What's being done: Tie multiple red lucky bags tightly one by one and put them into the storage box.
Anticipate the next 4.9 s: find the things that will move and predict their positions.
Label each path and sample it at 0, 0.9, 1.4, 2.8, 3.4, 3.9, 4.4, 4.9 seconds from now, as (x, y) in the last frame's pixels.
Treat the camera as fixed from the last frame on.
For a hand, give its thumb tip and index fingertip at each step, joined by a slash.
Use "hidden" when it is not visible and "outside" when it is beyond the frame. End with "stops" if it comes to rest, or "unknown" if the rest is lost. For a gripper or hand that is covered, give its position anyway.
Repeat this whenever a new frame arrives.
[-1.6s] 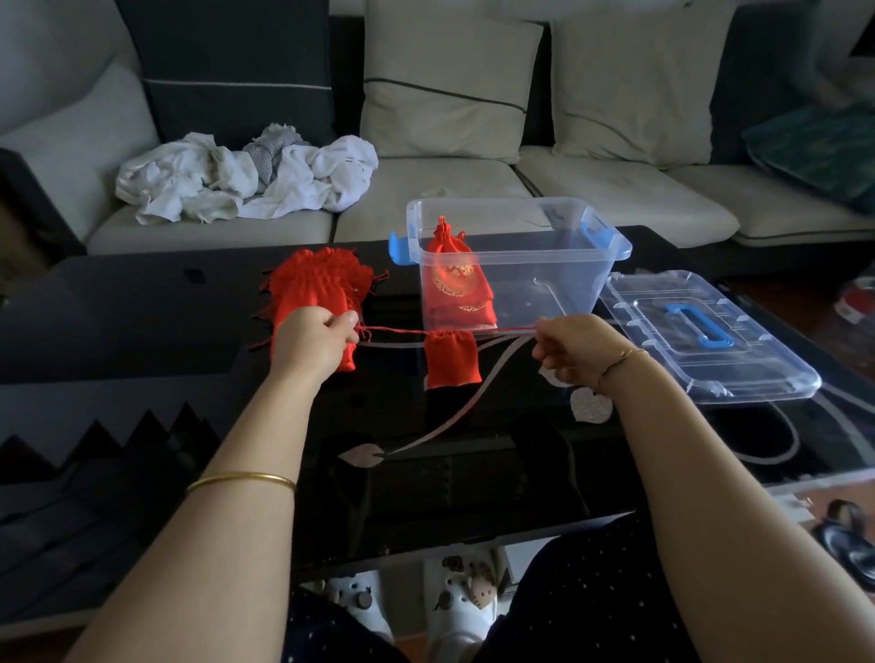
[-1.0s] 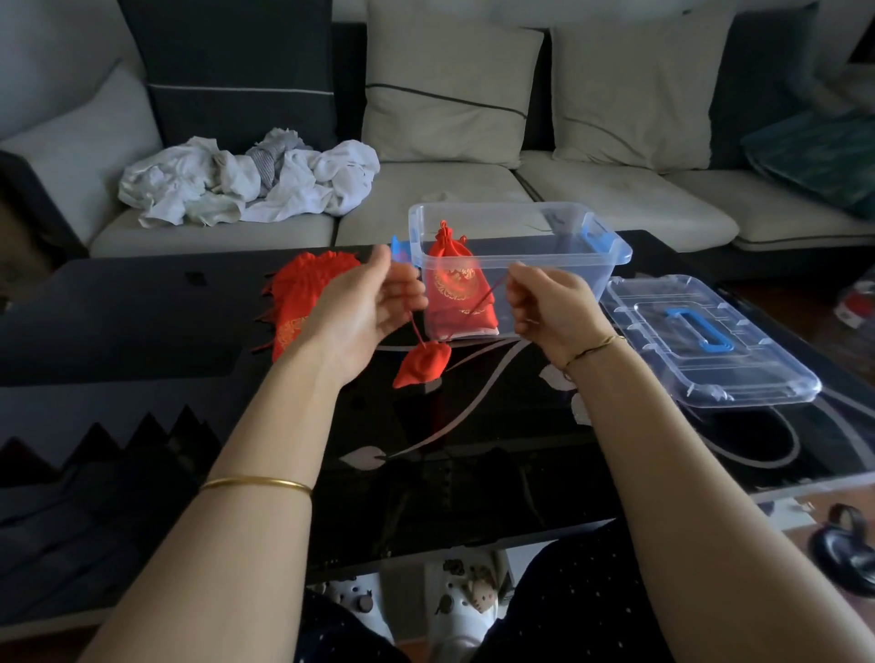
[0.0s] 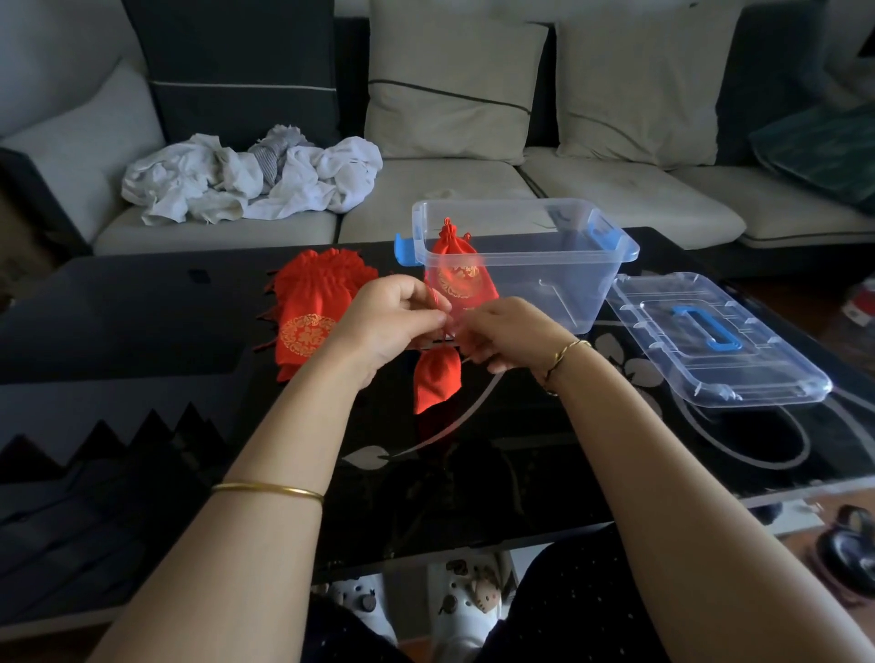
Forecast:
small red drawstring bag: (436, 379) (438, 372) (456, 370) (431, 373) (432, 370) (433, 368) (428, 355) (453, 335)
left hand: (440, 318)/(449, 309) (404, 300)/(402, 321) (401, 292)/(402, 299) (421, 311)/(427, 320) (407, 293)/(405, 281) (432, 315)/(432, 308) (407, 300)/(410, 306) (428, 277)/(433, 280)
right hand: (458, 315)/(457, 338) (490, 293)/(500, 307) (490, 308)/(489, 312) (426, 336)/(429, 323) (426, 325)/(425, 341) (437, 323)/(446, 329) (470, 322)/(468, 332) (463, 326)/(467, 320)

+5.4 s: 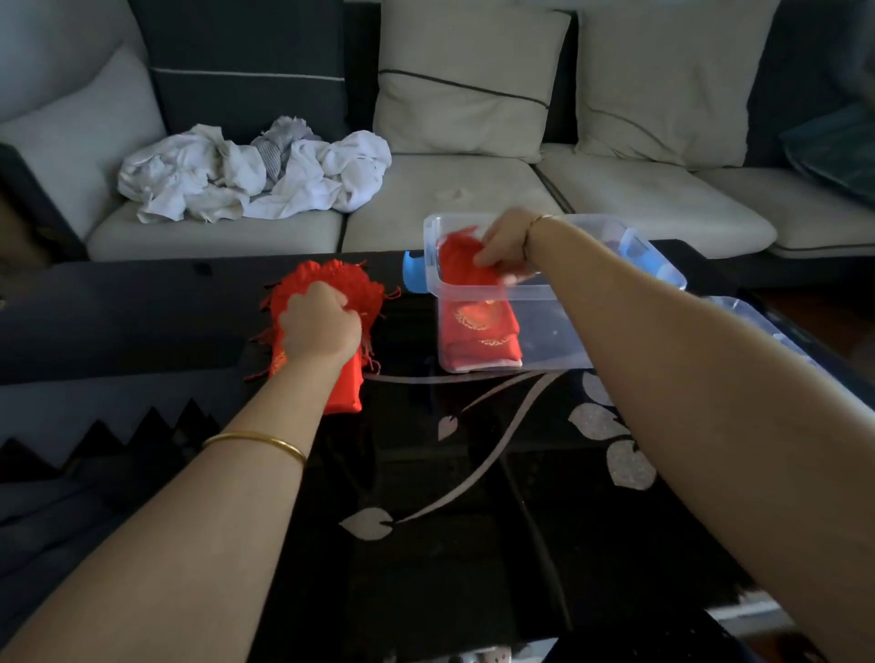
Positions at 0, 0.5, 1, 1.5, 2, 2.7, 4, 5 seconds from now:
small red drawstring bag: (466, 262) (477, 303) stops
large red bag with gold emblem: (342, 366) (322, 359) (446, 430) (479, 445) (471, 451) (472, 515) (492, 560) (489, 484)
left hand: (341, 308)/(334, 296) (295, 347)/(281, 339) (421, 402)/(432, 373) (405, 339)/(425, 340) (369, 329)/(396, 355) (373, 290)/(405, 328) (467, 345)/(496, 325) (383, 310)/(409, 352)
right hand: (475, 269)/(481, 267) (480, 237)/(480, 222) (470, 370)/(463, 355) (513, 379)/(506, 365) (550, 366)/(554, 378) (576, 322)/(570, 343) (484, 356)/(460, 361) (554, 312)/(560, 347)

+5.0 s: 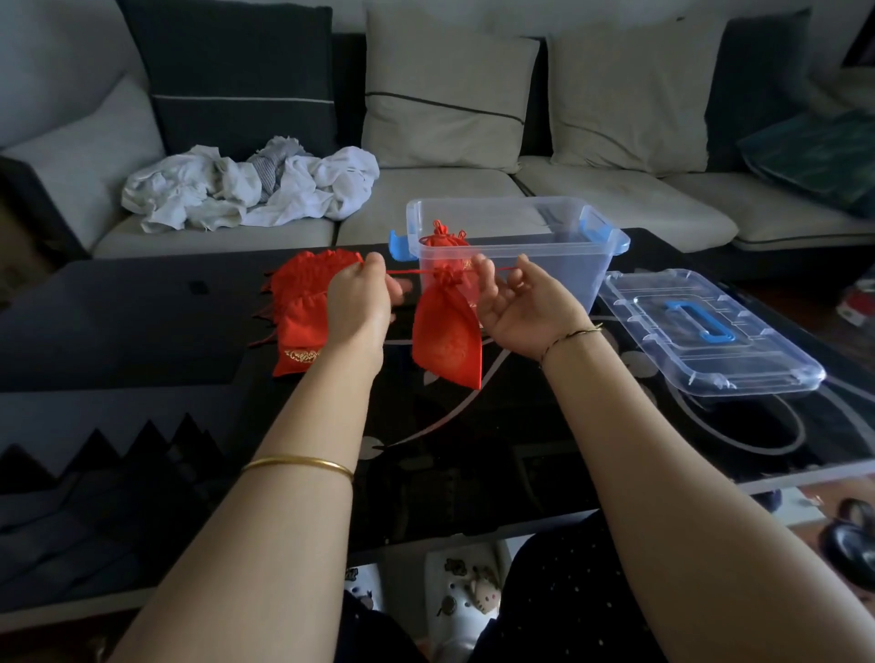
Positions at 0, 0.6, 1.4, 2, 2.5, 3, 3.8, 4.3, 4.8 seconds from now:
large red bag with gold emblem: (447, 332) (457, 381) (469, 379) (443, 361) (446, 362) (436, 361) (457, 339) (457, 206) (440, 239)
left hand: (370, 256)/(392, 286) (471, 304)/(469, 314) (424, 285)/(438, 294) (414, 270)/(420, 260) (450, 288)/(448, 277) (416, 287)/(423, 296) (416, 243)/(418, 251) (393, 189)/(399, 183) (368, 226)/(373, 214)
right hand: (513, 257)/(515, 276) (477, 230)/(471, 266) (439, 299)/(436, 290) (456, 291)/(466, 310) (453, 288)/(458, 300) (485, 296)/(484, 310) (453, 310)/(469, 284) (473, 198)/(475, 199) (448, 249)/(454, 226)

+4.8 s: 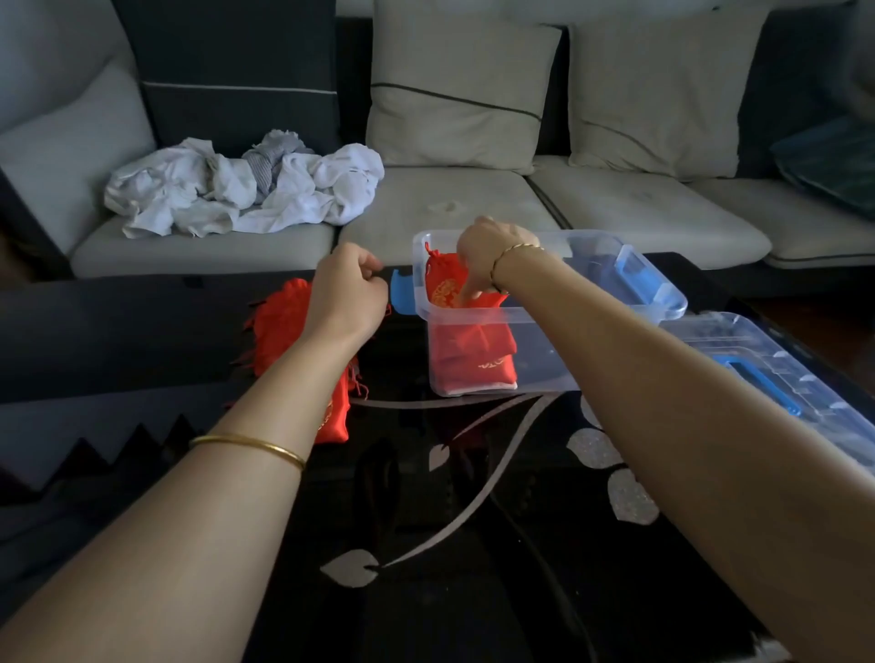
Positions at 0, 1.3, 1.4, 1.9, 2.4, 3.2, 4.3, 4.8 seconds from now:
large red bag with gold emblem: (453, 283) (469, 300) stops
small red drawstring bag: hidden (302, 388) (300, 389) (410, 417) (449, 473) (440, 474) (456, 553) (439, 525)
left hand: (366, 275)/(372, 258) (287, 381)/(270, 371) (281, 381)/(273, 374) (397, 401)/(387, 366) (407, 437)/(425, 427) (333, 398)/(317, 445) (473, 397)/(474, 412) (447, 382)/(461, 385)
right hand: (462, 298)/(470, 268) (314, 392)/(331, 365) (303, 395)/(326, 370) (446, 416)/(455, 362) (487, 427)/(490, 441) (561, 396)/(556, 413) (475, 350)/(463, 384) (457, 381)/(465, 421)

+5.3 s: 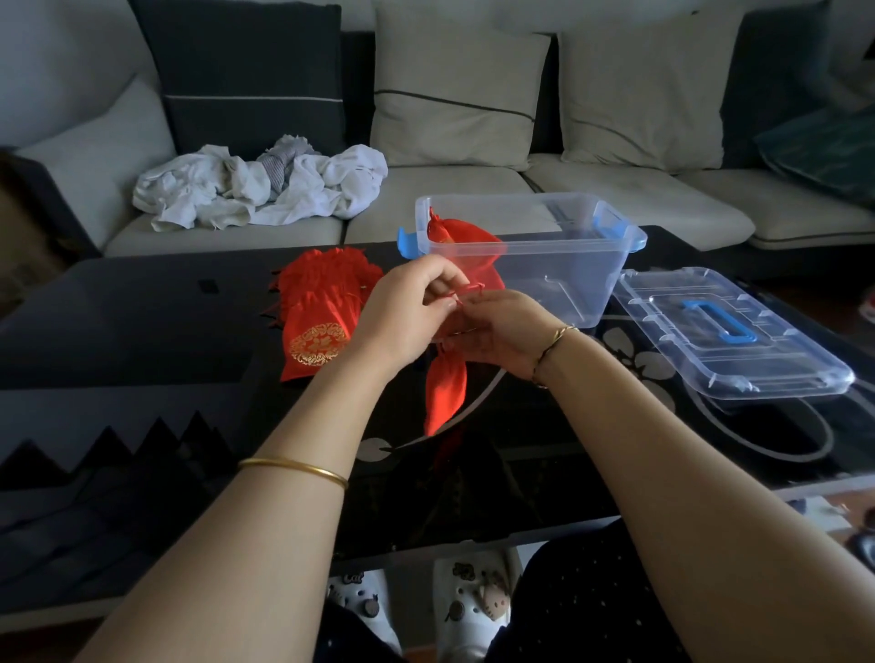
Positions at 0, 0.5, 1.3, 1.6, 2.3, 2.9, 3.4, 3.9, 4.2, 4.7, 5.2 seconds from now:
small red drawstring bag: (444, 388) (453, 383) (441, 353) (470, 383) (453, 380) (445, 375) (448, 364) (454, 353) (447, 348) (476, 293) (458, 240)
left hand: (451, 302)/(468, 290) (433, 290)/(430, 299) (413, 271)/(418, 289) (473, 322)/(469, 330) (439, 304)/(442, 316) (414, 311)/(426, 312) (457, 314)/(453, 308) (424, 299)/(425, 307) (420, 294)/(418, 315) (408, 263)/(411, 267) (327, 309)/(285, 304)
right hand: (454, 308)/(438, 314) (465, 295)/(462, 314) (503, 294)/(499, 308) (481, 259)/(476, 281) (444, 327)/(453, 320) (443, 319)/(439, 323) (449, 317)/(455, 332) (472, 317)/(475, 330) (475, 313)/(468, 325) (479, 284)/(479, 280) (465, 225)/(473, 226)

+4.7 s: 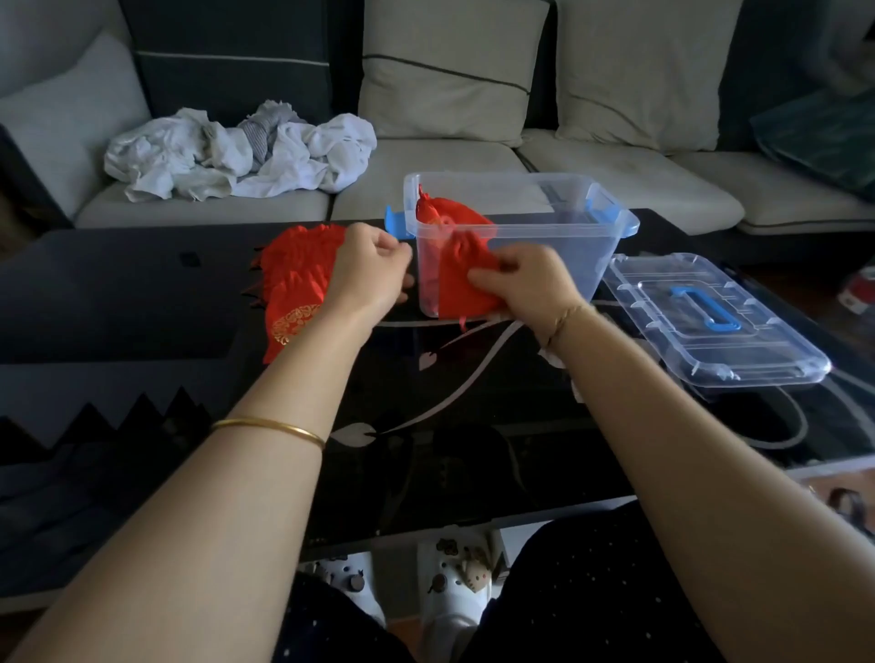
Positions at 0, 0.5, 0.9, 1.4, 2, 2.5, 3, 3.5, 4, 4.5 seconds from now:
small red drawstring bag: (465, 278) (447, 219) (424, 226) (452, 223) stops
large red bag with gold emblem: (293, 312) (293, 312) (306, 303) (381, 315) (434, 335) (429, 338) (423, 351) (431, 358) (429, 361) (439, 377)
left hand: (395, 245)/(398, 249) (312, 290)/(268, 283) (293, 320)/(253, 305) (376, 317)/(380, 306) (376, 254)/(400, 270) (335, 261)/(359, 298) (409, 222)/(429, 246) (460, 253)/(469, 267) (445, 266)/(457, 255) (439, 252)/(469, 216)
right hand: (468, 268)/(468, 264) (455, 204)/(463, 206) (424, 202)/(409, 199) (410, 300)/(413, 292) (493, 257)/(478, 268) (511, 269)/(503, 294) (507, 217)/(493, 251) (481, 227)/(451, 264) (459, 282)/(473, 309) (442, 277)/(435, 287)

